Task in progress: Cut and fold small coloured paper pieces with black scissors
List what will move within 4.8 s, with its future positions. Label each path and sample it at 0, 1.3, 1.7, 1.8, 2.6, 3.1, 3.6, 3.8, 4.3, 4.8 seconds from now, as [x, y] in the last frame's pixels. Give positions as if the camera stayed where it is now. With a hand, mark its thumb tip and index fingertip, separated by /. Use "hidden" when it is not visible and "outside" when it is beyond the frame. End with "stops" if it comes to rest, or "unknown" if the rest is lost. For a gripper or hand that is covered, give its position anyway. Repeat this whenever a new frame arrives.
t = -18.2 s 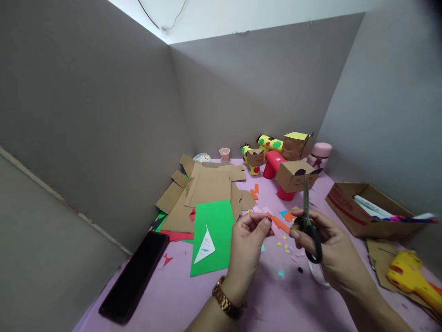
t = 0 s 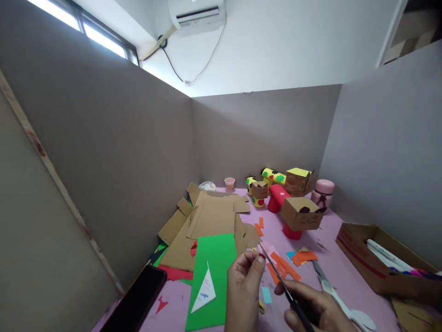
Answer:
black-handled scissors: hidden hidden [321, 327] [320, 328] [327, 326] [294, 291] [285, 285] [286, 286] [288, 287] [290, 288]
small pink paper piece: [262, 254] [271, 276] [280, 290] [281, 291] [267, 264] [254, 248] [274, 261] stops
left hand: [263, 254]/[262, 263] [271, 277]/[273, 285] [279, 294]/[280, 301] [280, 296]/[280, 304] [268, 265]/[269, 273] [257, 247]/[257, 256] [276, 261]/[274, 271] [275, 262]/[272, 270] [271, 262]/[271, 271] [271, 263]/[271, 272]

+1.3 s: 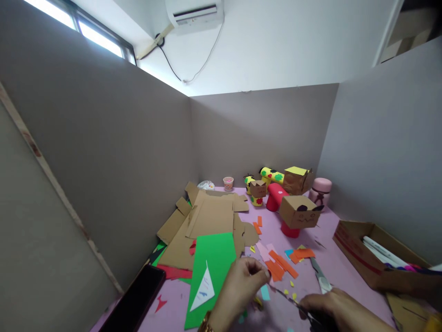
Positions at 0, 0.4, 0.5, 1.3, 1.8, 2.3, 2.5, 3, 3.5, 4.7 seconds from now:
black-handled scissors: hidden [318, 323] [317, 324] [324, 321] [291, 288] [283, 283] [284, 283] [286, 284] stops
small pink paper piece: [269, 274] [278, 287] [279, 289] [265, 262] [252, 247] [271, 259] [271, 259] [269, 259] [269, 259] [260, 253]
left hand: [269, 275]/[271, 283] [277, 291]/[278, 298] [278, 294]/[278, 301] [266, 263]/[267, 271] [255, 245]/[255, 254] [273, 259]/[271, 269] [272, 259]/[270, 267] [269, 260]/[268, 269] [269, 261]/[269, 270] [263, 253]/[262, 260]

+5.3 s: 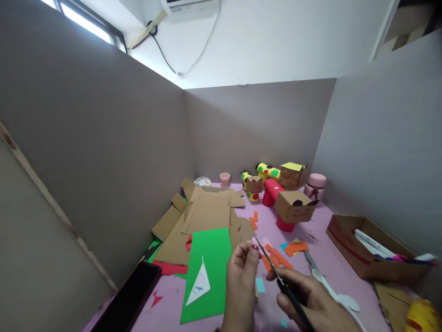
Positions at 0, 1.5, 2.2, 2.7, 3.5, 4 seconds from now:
black-handled scissors: [280, 281] [280, 283] [285, 285] [286, 285] [314, 263] [316, 264]
small pink paper piece: [255, 243] [253, 248] [254, 248] [255, 248] [277, 281] hidden
left hand: [259, 245]/[260, 254] [256, 248]/[256, 254] [257, 249]/[256, 256] [256, 249]/[256, 256] [276, 279]/[281, 290] [276, 286]/[282, 288]
right hand: [268, 292]/[265, 284] [271, 299]/[264, 287] [274, 301]/[269, 293] [275, 300]/[274, 299] [297, 266]/[290, 253] [300, 266]/[292, 250]

